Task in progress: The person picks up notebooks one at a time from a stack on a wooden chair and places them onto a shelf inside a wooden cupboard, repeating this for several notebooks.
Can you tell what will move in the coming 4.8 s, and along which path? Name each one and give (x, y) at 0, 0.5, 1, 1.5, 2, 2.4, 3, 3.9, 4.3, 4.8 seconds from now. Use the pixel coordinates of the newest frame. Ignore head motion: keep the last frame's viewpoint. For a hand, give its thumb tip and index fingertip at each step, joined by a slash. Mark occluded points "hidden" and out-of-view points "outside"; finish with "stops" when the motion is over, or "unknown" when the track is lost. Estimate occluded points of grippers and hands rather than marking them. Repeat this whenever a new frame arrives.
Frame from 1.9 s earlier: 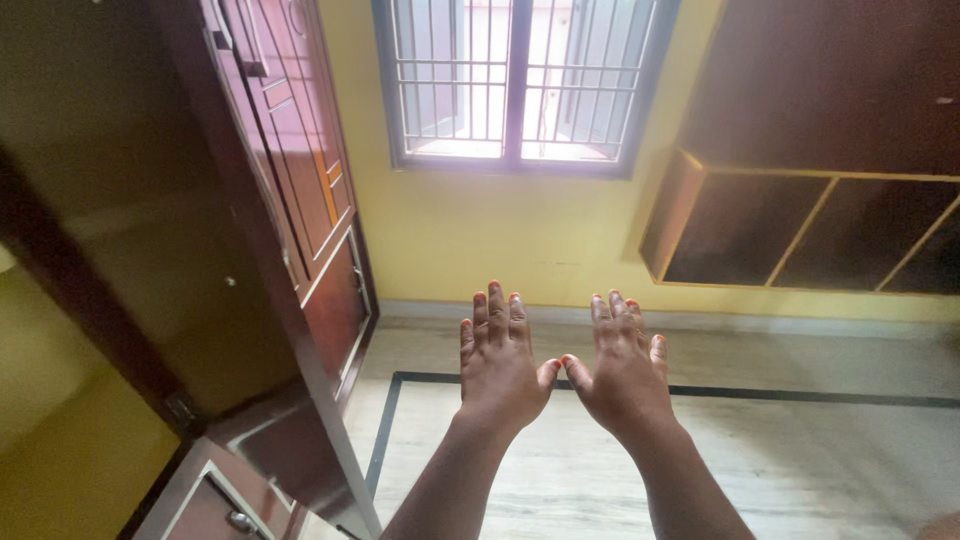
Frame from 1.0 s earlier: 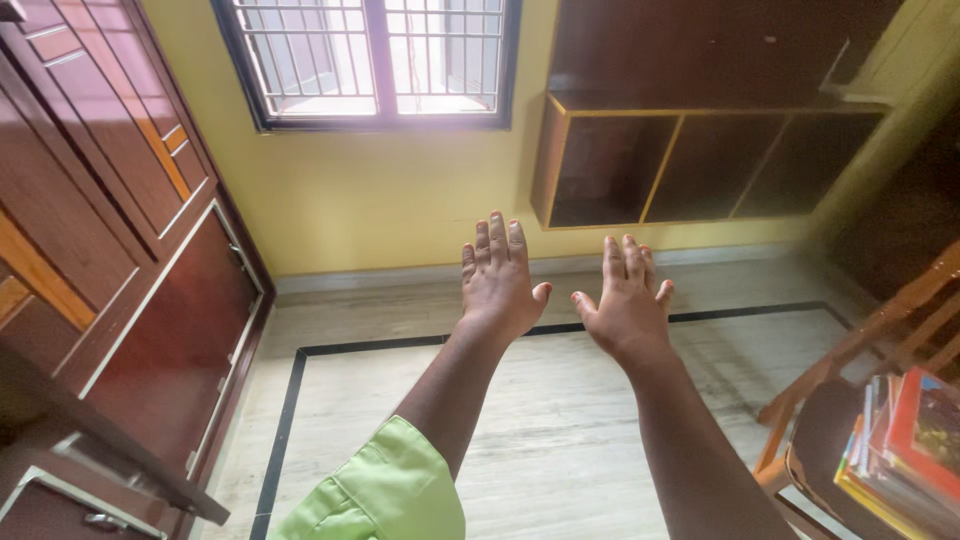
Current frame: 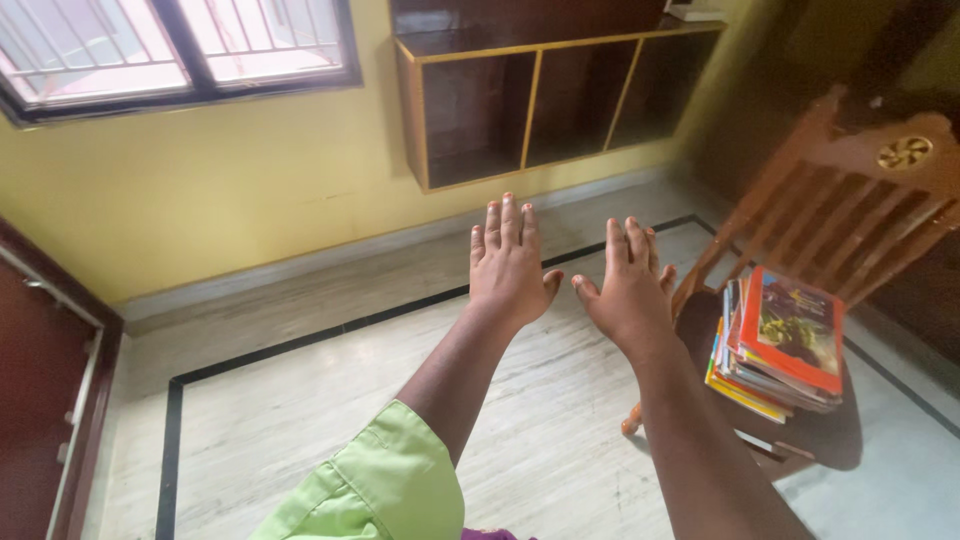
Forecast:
Spider-Man and Hulk cover notebook: (797, 321) (797, 321) (797, 321) (797, 321) (797, 321) (797, 321) (797, 321) (797, 321) (764, 321) (770, 319)
left hand: (558, 275)/(524, 202) (601, 271)/(580, 199) (658, 288)/(651, 219) (720, 287)/(725, 221) (776, 287)/(775, 221) (787, 259)/(784, 202) (785, 254)/(781, 208) (761, 317)/(726, 307) (736, 346)/(704, 326) (741, 344)/(710, 327)
right hand: (577, 280)/(617, 222) (617, 282)/(667, 229) (679, 308)/(730, 262) (746, 304)/(806, 266) (799, 291)/(864, 252) (817, 274)/(872, 241) (820, 275)/(869, 250) (792, 332)/(798, 321) (763, 365)/(786, 360) (768, 362)/(799, 362)

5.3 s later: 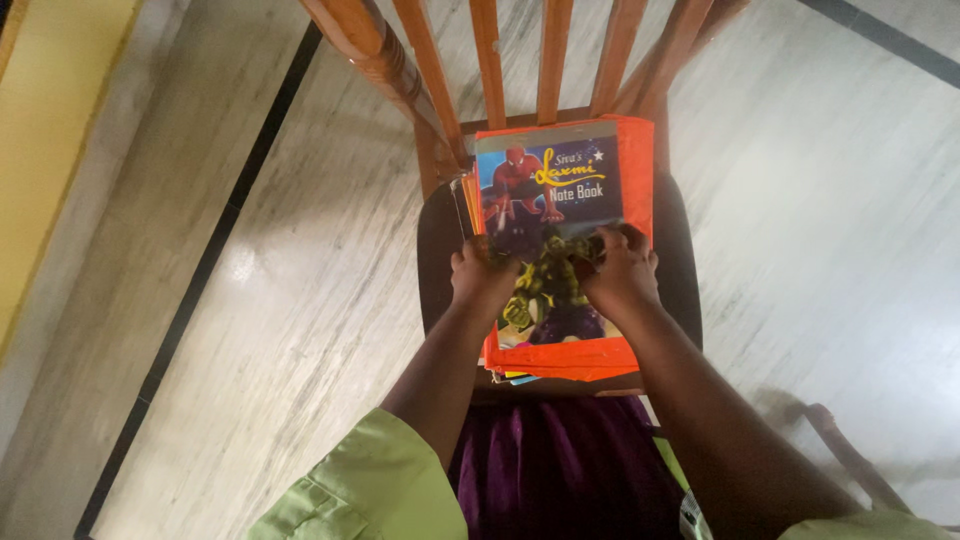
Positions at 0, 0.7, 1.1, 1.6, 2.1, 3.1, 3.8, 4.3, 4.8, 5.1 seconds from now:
Spider-Man and Hulk cover notebook: (552, 237) (518, 249) (502, 270) (428, 271) (307, 317) outside outside outside outside outside
left hand: (516, 262)/(478, 237) (481, 263)/(479, 246) (458, 292)/(456, 273) (373, 306)/(368, 286) (231, 390)/(213, 354) outside outside outside outside outside
right hand: (575, 272)/(601, 224) (562, 238)/(585, 209) (556, 240)/(551, 232) (482, 221)/(485, 200) (373, 247)/(376, 207) outside outside outside outside outside

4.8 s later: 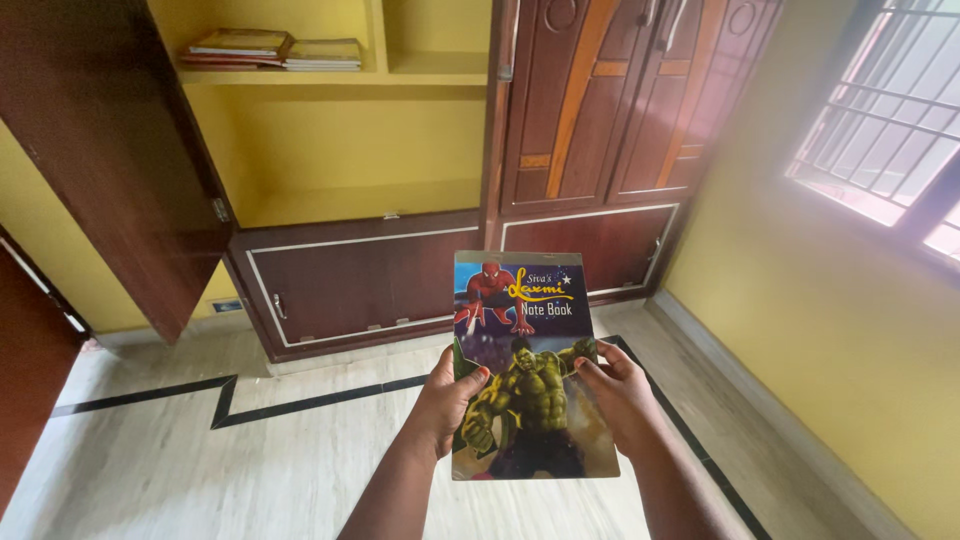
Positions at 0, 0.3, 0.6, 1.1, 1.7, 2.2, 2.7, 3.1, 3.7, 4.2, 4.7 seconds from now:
Spider-Man and Hulk cover notebook: (528, 359) (483, 341) (446, 317) (411, 260) (400, 232) (379, 210) (356, 179) (329, 122) (316, 76) (318, 51) (314, 44)
left hand: (485, 370)/(480, 343) (430, 344)/(425, 318) (394, 310)/(387, 289) (372, 244)/(361, 229) (369, 214)/(358, 204) (342, 187)/(339, 180) (305, 149)/(303, 139) (277, 91)/(278, 84) (289, 61)/(273, 39) (299, 55)/(305, 56) (298, 55)/(293, 48)
right hand: (579, 360)/(577, 345) (522, 335)/(522, 321) (479, 301)/(482, 289) (443, 233)/(443, 227) (429, 199)/(425, 195) (402, 178)/(399, 173) (371, 151)/(375, 149) (339, 109)/(351, 101) (321, 54)/(323, 50) (306, 58)/(308, 54) (310, 52)/(314, 48)

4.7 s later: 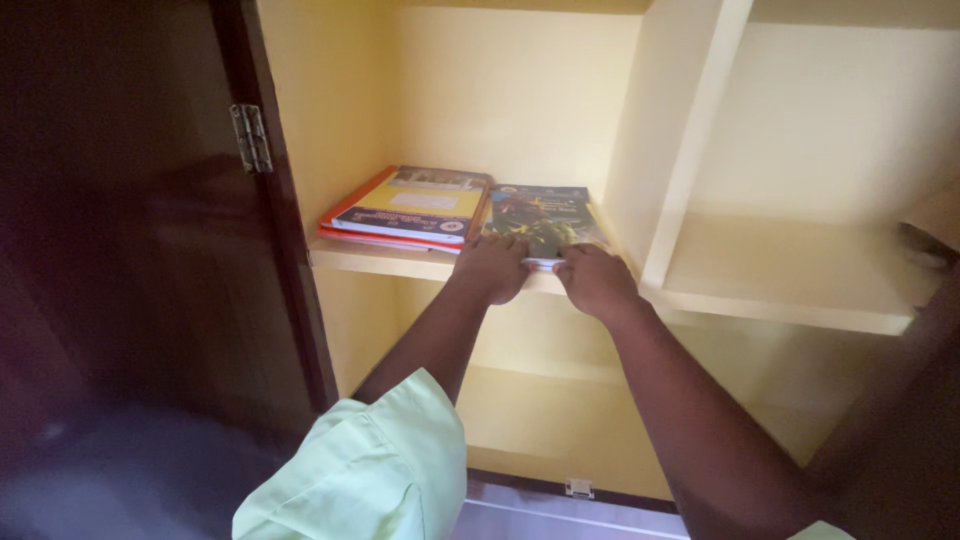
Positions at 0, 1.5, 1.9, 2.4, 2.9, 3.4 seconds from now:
left hand: (532, 267)/(523, 247) (528, 321)/(478, 268) (537, 334)/(487, 279) (580, 365)/(538, 301) (719, 451)/(657, 345) outside
right hand: (557, 264)/(561, 252) (564, 311)/(618, 275) (570, 334)/(625, 304) (597, 366)/(667, 339) (755, 468)/(892, 417) outside

